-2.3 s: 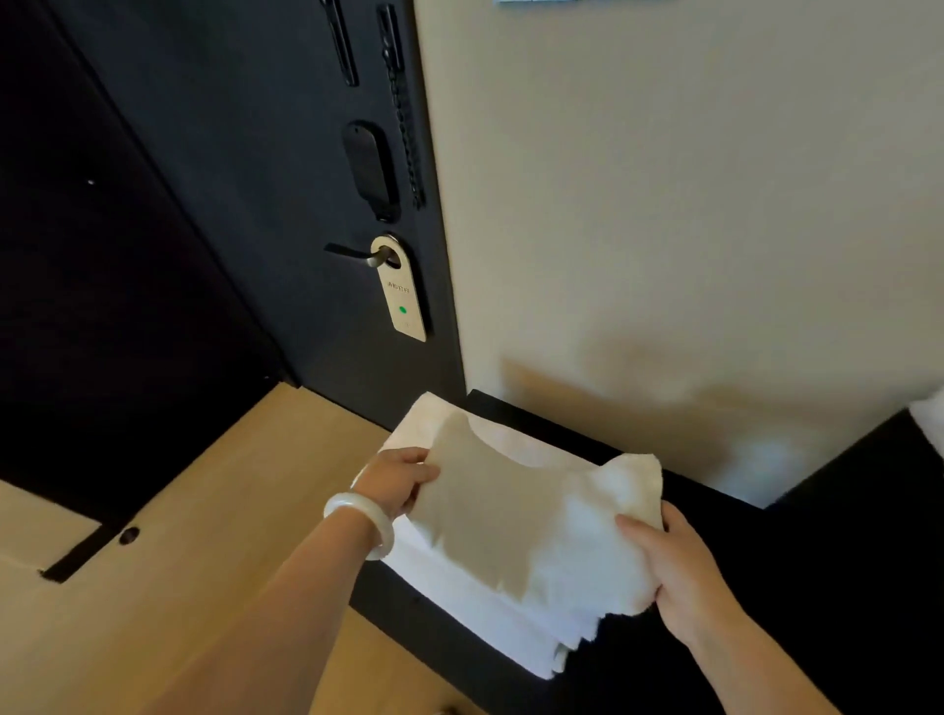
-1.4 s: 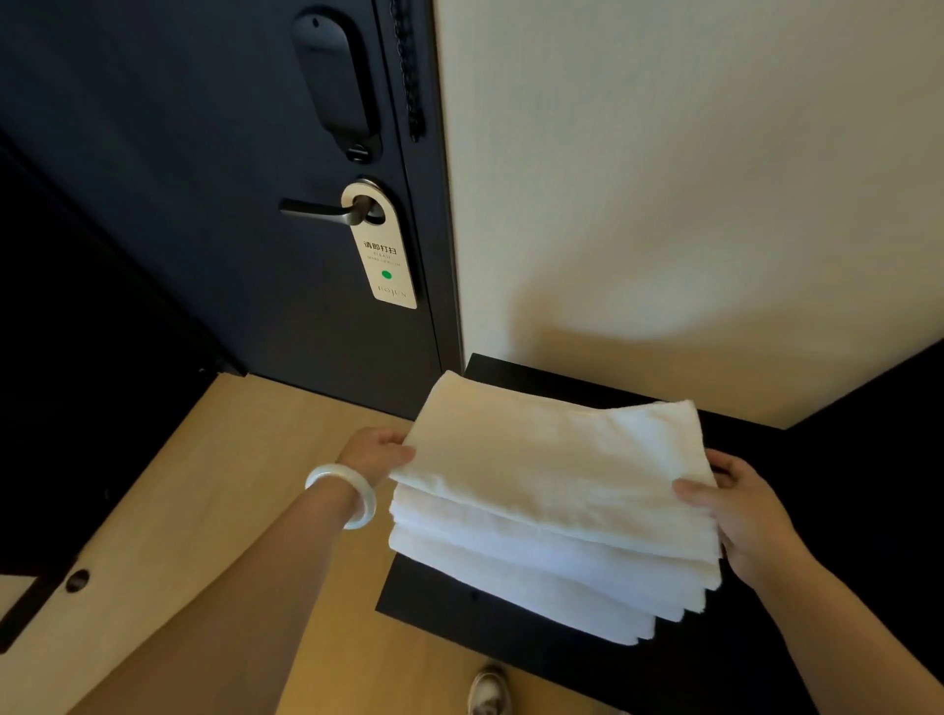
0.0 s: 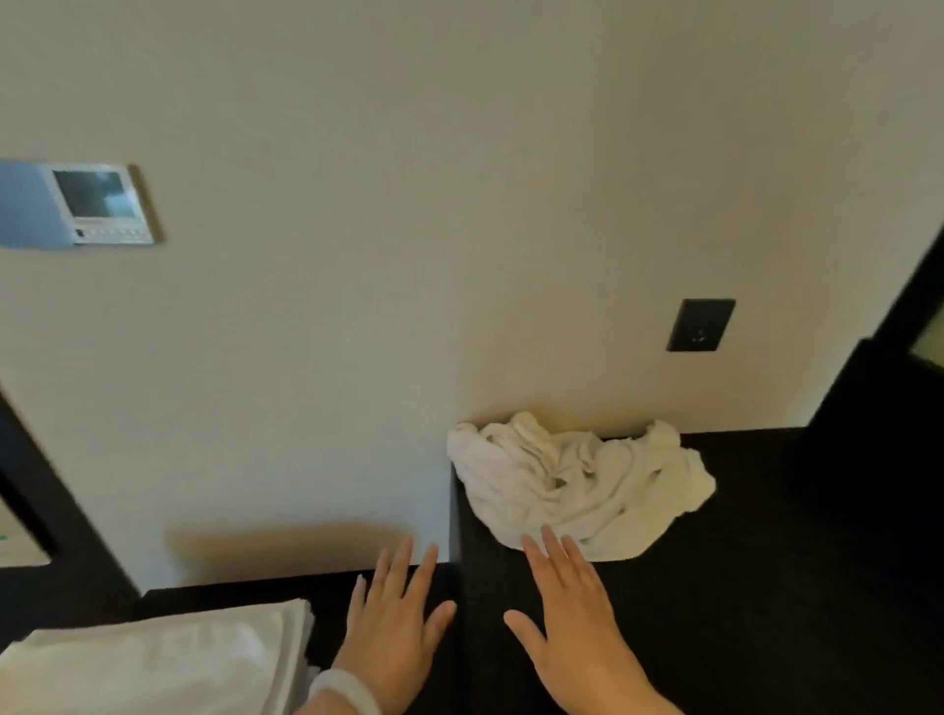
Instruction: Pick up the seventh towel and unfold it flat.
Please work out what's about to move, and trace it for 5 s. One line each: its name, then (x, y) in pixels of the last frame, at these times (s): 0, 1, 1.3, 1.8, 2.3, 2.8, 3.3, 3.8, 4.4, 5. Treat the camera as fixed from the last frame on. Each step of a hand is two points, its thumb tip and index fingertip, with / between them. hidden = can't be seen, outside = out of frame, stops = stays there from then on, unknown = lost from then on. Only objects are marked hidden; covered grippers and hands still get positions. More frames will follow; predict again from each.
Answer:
white terry towel: (568, 498) (627, 485) (666, 481) (717, 447) (760, 324) (722, 525) (725, 533) (765, 495) (758, 482) (796, 476)
left hand: (453, 601)/(432, 533) (732, 495)/(735, 512) (703, 510)/(698, 455) (615, 452)/(602, 446) (645, 262)/(640, 280) (636, 610)/(638, 571) (639, 539)/(622, 534) (750, 492)/(751, 485) (683, 437)/(685, 447) (769, 424)/(760, 440)
right hand: (504, 592)/(527, 516) (705, 451)/(688, 461) (776, 453)/(754, 437) (841, 369)/(820, 356) (876, 301)/(866, 270) (829, 583)/(798, 555) (784, 509)/(793, 523) (720, 471)/(714, 474) (753, 428)/(739, 425) (747, 444)/(746, 410)

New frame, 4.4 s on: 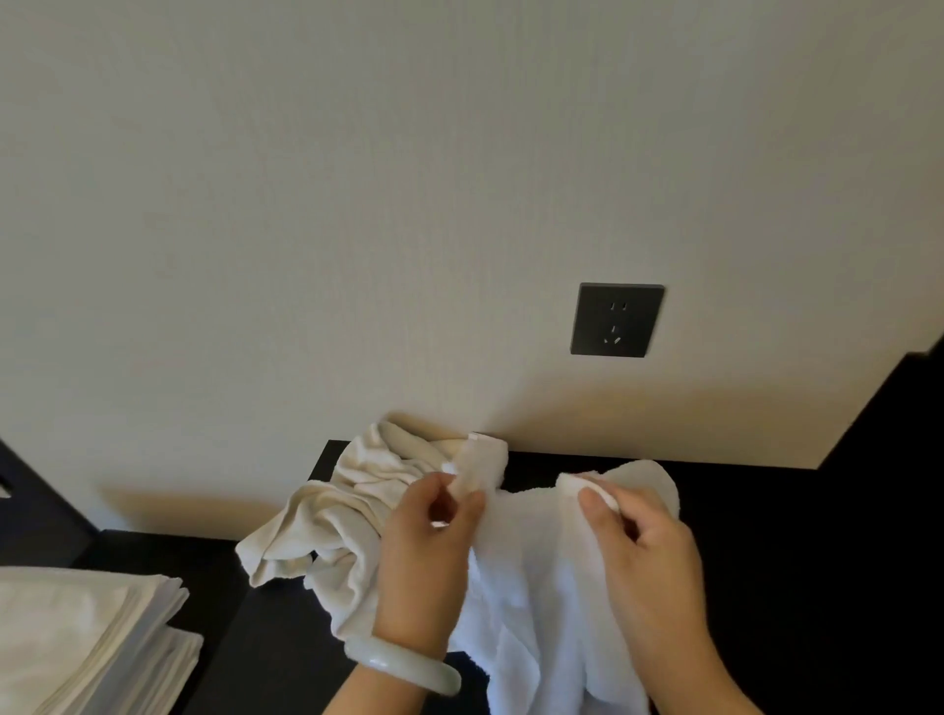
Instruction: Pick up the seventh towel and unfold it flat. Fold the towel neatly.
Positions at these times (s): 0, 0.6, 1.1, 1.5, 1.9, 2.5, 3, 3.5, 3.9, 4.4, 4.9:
white terry towel: (546, 582) (559, 600) (557, 614) (642, 509) (716, 596) (629, 550) (592, 666) outside (595, 706) outside outside
left hand: (479, 491)/(473, 506) (549, 505)/(561, 520) (541, 507)/(550, 498) (407, 534)/(420, 546) (328, 333)/(353, 339) (311, 273)/(317, 264) outside outside outside outside/(566, 707) outside/(518, 673)
right hand: (587, 493)/(573, 483) (545, 522)/(534, 473) (560, 502)/(548, 484) (894, 306)/(903, 289) outside outside outside outside outside/(614, 712) outside outside/(668, 647)

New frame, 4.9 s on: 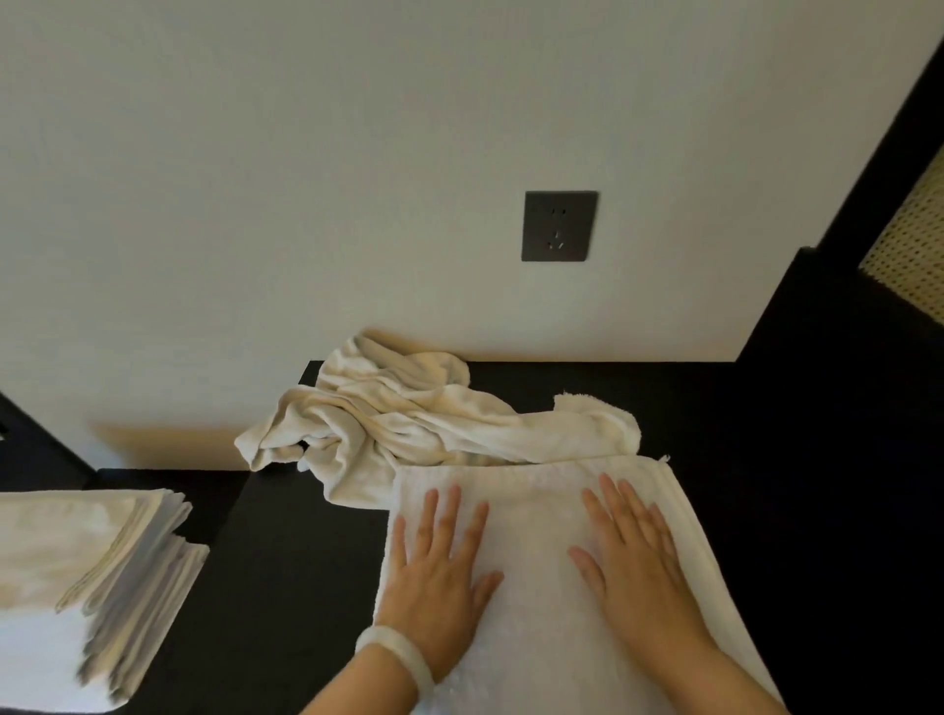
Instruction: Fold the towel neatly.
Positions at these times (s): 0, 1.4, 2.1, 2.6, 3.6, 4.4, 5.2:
white terry towel: (546, 590) (541, 554) (550, 606) (554, 616) (554, 642) (539, 621) (552, 625)
left hand: (497, 560)/(479, 511) (463, 528)/(445, 497) outside/(526, 633) outside/(489, 713) (370, 551)/(381, 553) (406, 569)/(405, 520) (530, 602)/(519, 541)
right hand: (574, 539)/(594, 476) (619, 500)/(644, 455) (598, 709)/(571, 624) outside/(612, 697) (694, 541)/(685, 539) (638, 520)/(658, 484) (573, 569)/(595, 510)

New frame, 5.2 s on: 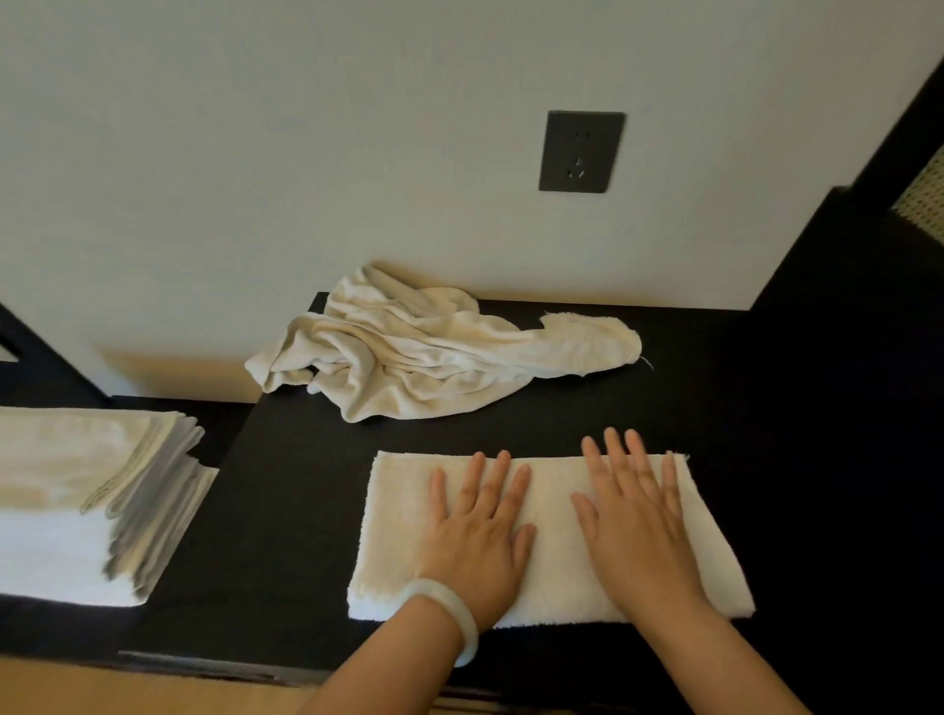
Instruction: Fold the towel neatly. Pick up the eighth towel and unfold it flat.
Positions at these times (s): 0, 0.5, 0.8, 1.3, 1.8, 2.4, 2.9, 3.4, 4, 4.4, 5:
white terry towel: (549, 538) (534, 534) (538, 533) (522, 531) (455, 540) (263, 514) (113, 504) (143, 476) (115, 482) (122, 477) (107, 451)
left hand: (529, 516)/(521, 464) (391, 512)/(363, 459) (496, 519)/(476, 457) (408, 501)/(357, 456) (290, 531)/(301, 524) outside/(13, 492) outside outside outside outside (240, 355)/(238, 295)
right hand: (572, 488)/(597, 439) (543, 499)/(561, 448) (556, 514)/(563, 451) (684, 515)/(721, 487) (561, 487)/(560, 475) (235, 419)/(248, 412) (32, 435)/(48, 431) (93, 468)/(107, 470) outside/(65, 431) (15, 463)/(68, 419) (273, 342)/(300, 290)

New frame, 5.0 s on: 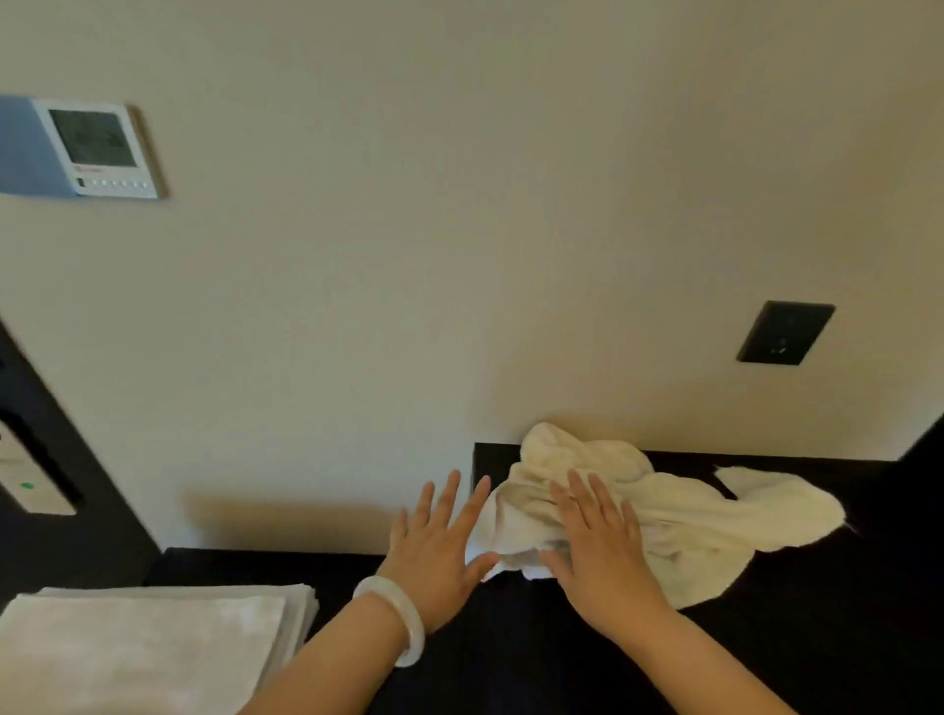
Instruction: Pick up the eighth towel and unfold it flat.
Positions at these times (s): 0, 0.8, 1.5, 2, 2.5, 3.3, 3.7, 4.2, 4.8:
white towel with frayed edges: (671, 516) (726, 479) (780, 454) (722, 497) (782, 413) (727, 561) (719, 553) (713, 558) (782, 586)
crumpled white towel: hidden hidden (778, 549) (690, 461) stops
left hand: (497, 547)/(486, 475) (612, 480)/(615, 449) (646, 424)/(643, 406) (670, 481)/(669, 468) (751, 312)/(758, 300) (670, 570)/(635, 555) (635, 509)/(636, 544) (701, 526)/(704, 530) (789, 522)/(790, 511)
right hand: (539, 533)/(560, 471) (844, 432)/(841, 429) (898, 385)/(902, 374) (833, 515)/(863, 499) (904, 387)/(931, 404) (867, 499)/(871, 471) (837, 498)/(822, 471) (850, 541)/(848, 533) (834, 522)/(836, 517)

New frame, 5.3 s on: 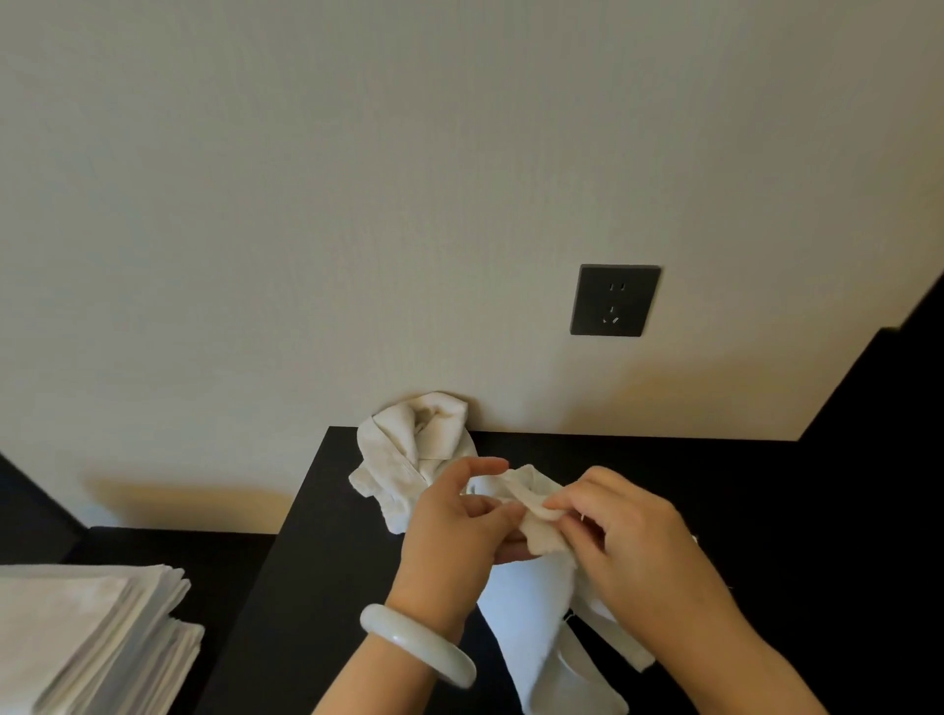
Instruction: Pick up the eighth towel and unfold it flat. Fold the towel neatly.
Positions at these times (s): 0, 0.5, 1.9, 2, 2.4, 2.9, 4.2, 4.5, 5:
white towel with frayed edges: (543, 597) (582, 572) (558, 474) (548, 508) (629, 369) (479, 690) outside outside (490, 655)
left hand: (520, 501)/(514, 466) (541, 526)/(551, 496) (359, 288)/(357, 263) (349, 310)/(351, 315) (264, 278)/(272, 260) outside outside/(411, 640) (404, 662)/(389, 586) (360, 561)/(348, 533)
right hand: (547, 513)/(539, 514) (617, 478)/(594, 468) (913, 294)/(897, 278) (871, 360)/(808, 336) outside outside outside/(545, 660) (538, 699)/(571, 604) (600, 550)/(590, 521)

